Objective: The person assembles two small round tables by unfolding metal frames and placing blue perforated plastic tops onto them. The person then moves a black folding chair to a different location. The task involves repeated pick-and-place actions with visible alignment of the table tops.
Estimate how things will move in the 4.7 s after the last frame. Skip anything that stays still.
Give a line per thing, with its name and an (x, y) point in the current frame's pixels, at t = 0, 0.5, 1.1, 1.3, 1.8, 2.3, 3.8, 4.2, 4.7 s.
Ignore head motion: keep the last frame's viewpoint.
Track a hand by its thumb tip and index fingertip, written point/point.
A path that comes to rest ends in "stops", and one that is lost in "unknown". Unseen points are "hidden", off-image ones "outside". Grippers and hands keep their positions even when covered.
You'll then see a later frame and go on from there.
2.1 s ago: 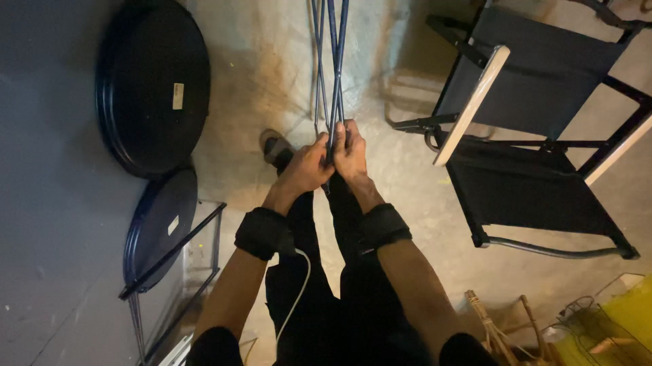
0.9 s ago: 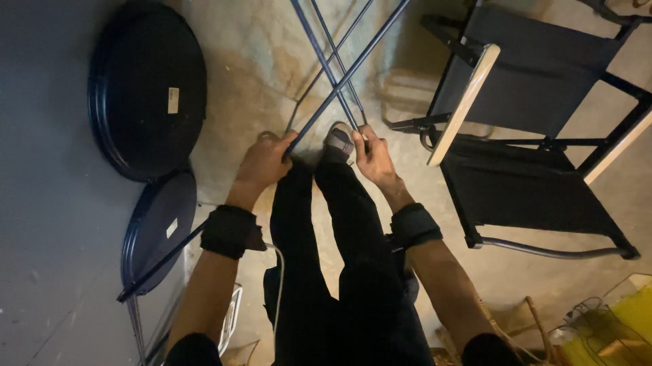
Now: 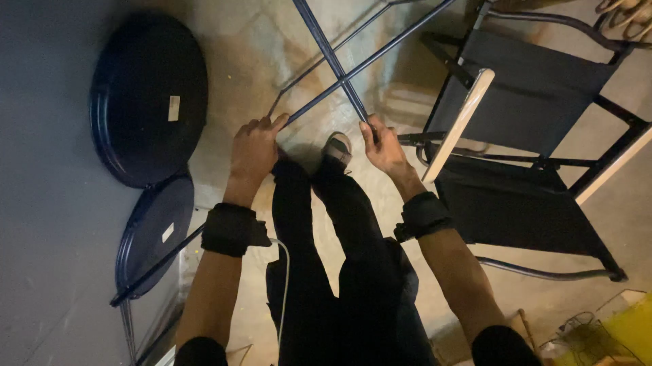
dark blue folding metal table frame: (339, 73) (336, 53) (340, 47) (341, 40) (342, 27) (346, 26) (328, 31) stops
left hand: (271, 139)/(283, 115) (266, 123)/(281, 95) (268, 113)/(285, 89) (264, 106)/(282, 80) (259, 91)/(283, 60) (270, 89)/(274, 60) (203, 234)/(193, 222) (188, 218)/(171, 204) (176, 179)/(140, 169)
right hand: (362, 125)/(368, 132) (361, 110)/(365, 114) (366, 99)/(369, 104) (367, 91)/(371, 98) (372, 78)/(376, 84) (377, 74)/(380, 79) (252, 174)/(241, 171) (201, 146)/(185, 138) (146, 101)/(153, 69)

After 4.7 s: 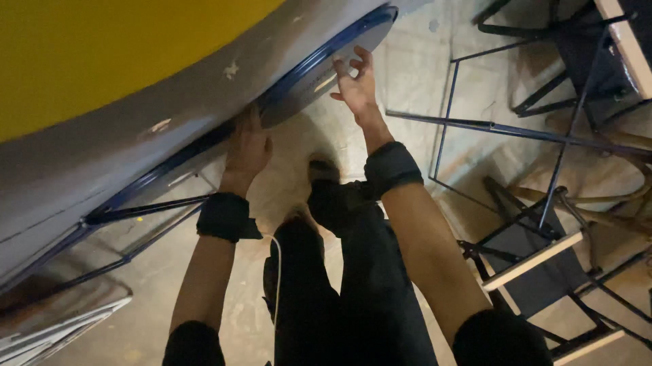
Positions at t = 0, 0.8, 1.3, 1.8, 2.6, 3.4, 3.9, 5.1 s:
round blue perforated table top: (326, 66) (352, 99) (392, 149) (465, 219) (645, 214) (621, 157) (584, 154) (571, 143)
left hand: (268, 137)/(253, 103) (313, 178)/(311, 160) (293, 223)/(285, 205) (311, 227)/(303, 207) (427, 198)/(422, 175) (438, 125)/(424, 102) (411, 122)/(397, 101) (438, 149)/(431, 123)
right hand: (335, 60)/(356, 45) (365, 112)/(385, 91) (414, 189)/(431, 163) (514, 308)/(520, 286) (630, 338)/(611, 312) (567, 269)/(549, 251) (542, 262)/(532, 248) (484, 245)/(475, 238)

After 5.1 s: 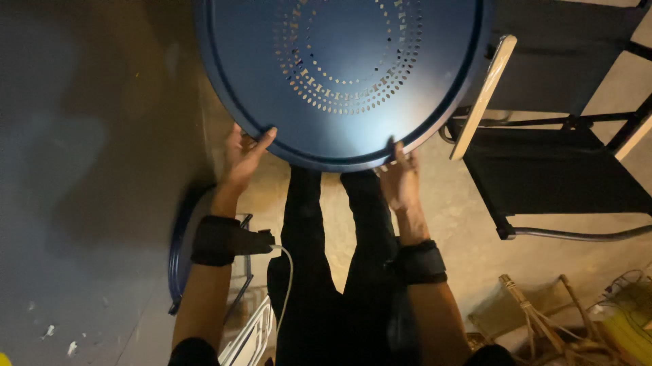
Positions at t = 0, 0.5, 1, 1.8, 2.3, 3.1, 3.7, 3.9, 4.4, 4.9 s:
round blue perforated table top: (346, 36) (346, 39) (342, 44) (344, 44) (350, 45) (363, 33) (366, 24) stops
left hand: (273, 133)/(258, 109) (295, 152)/(295, 152) (292, 146)/(288, 139) (304, 150)/(297, 138) (289, 161)/(278, 140) (261, 128)/(256, 114) (261, 106)/(254, 98) (261, 103)/(252, 93) (259, 103)/(256, 94) (256, 96)/(250, 86)
right hand: (400, 146)/(400, 135) (443, 118)/(447, 102) (436, 102)/(441, 109) (427, 118)/(426, 110) (412, 149)/(422, 124) (387, 162)/(405, 135) (381, 149)/(398, 128) stops

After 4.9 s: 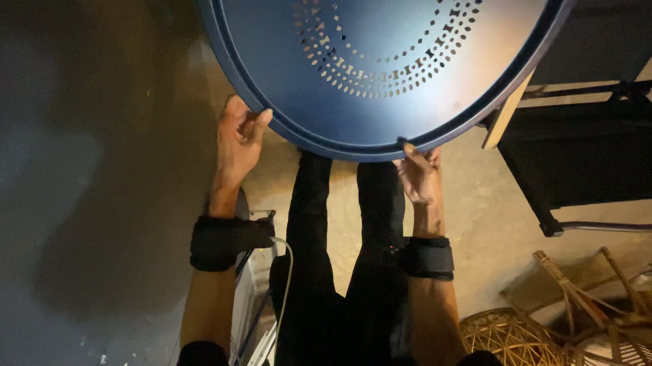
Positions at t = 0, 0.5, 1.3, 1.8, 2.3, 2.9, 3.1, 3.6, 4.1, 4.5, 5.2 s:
round blue perforated table top: (385, 16) (385, 14) (386, 16) (386, 14) (383, 16) (382, 19) (381, 19) (383, 21) (388, 19) (384, 24) (372, 25)
left hand: (269, 113)/(261, 103) (273, 111)/(265, 102) (276, 121)/(271, 114) (277, 119)/(278, 115) (278, 122)/(268, 117) (277, 118)/(269, 113) (278, 120)/(270, 118) (279, 118)/(273, 126) (282, 119)/(275, 132) (276, 117)/(275, 118) (283, 119)/(256, 110)
right hand: (407, 148)/(421, 123) (404, 148)/(421, 125) (413, 144)/(427, 120) (424, 146)/(442, 119) (418, 145)/(432, 123) (414, 142)/(428, 122) (414, 138)/(429, 115) (421, 140)/(439, 121) (426, 140)/(442, 118) (420, 139)/(428, 123) (428, 131)/(426, 123)

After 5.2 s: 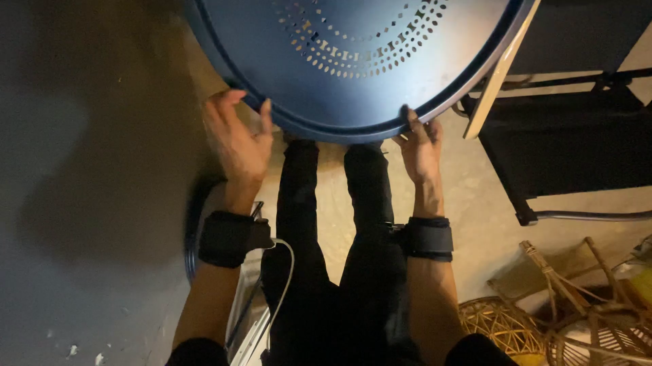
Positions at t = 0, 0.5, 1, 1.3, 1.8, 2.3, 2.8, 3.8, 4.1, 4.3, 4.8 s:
round blue perforated table top: (359, 8) (363, 15) (356, 16) (351, 15) (353, 16) (347, 17) (348, 15) outside outside stops
left hand: (267, 103)/(239, 93) (391, 143)/(395, 101) (399, 131)/(428, 94) (400, 120)/(428, 97) (408, 121)/(433, 99) (398, 123)/(424, 102) (401, 128)/(425, 99) (373, 91)/(362, 37) (353, 64)/(316, 3) stops
right hand: (414, 117)/(413, 109) (453, 85)/(449, 83) (441, 92)/(448, 86) (453, 101)/(446, 92) (438, 102)/(443, 86) (437, 119)/(441, 96) (441, 98)/(444, 93) (491, 25)/outside (491, 28)/outside (417, 58)/(429, 10) (409, 54)/(420, 12)

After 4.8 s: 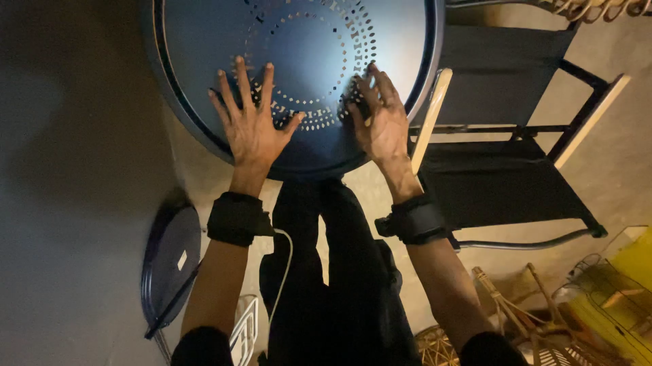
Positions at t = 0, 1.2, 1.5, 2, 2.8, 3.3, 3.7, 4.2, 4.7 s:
round blue perforated table top: (301, 55) (305, 75) (304, 80) (291, 110) (215, 145) (215, 152) (201, 145) stops
left hand: (303, 116)/(269, 65) (227, 148)/(231, 147) (231, 139)/(228, 131) (226, 158)/(222, 153) (180, 184)/(185, 185) (176, 191)/(173, 177) (194, 231)/(175, 209) (237, 302)/(224, 268) (294, 324)/(291, 301)
right hand: (350, 109)/(356, 78) (387, 133)/(380, 125) (375, 130)/(373, 132) (367, 141)/(367, 151) (308, 172)/(310, 175) (308, 170)/(309, 170) (331, 208)/(330, 199) (402, 251)/(399, 239) (442, 265)/(438, 252)

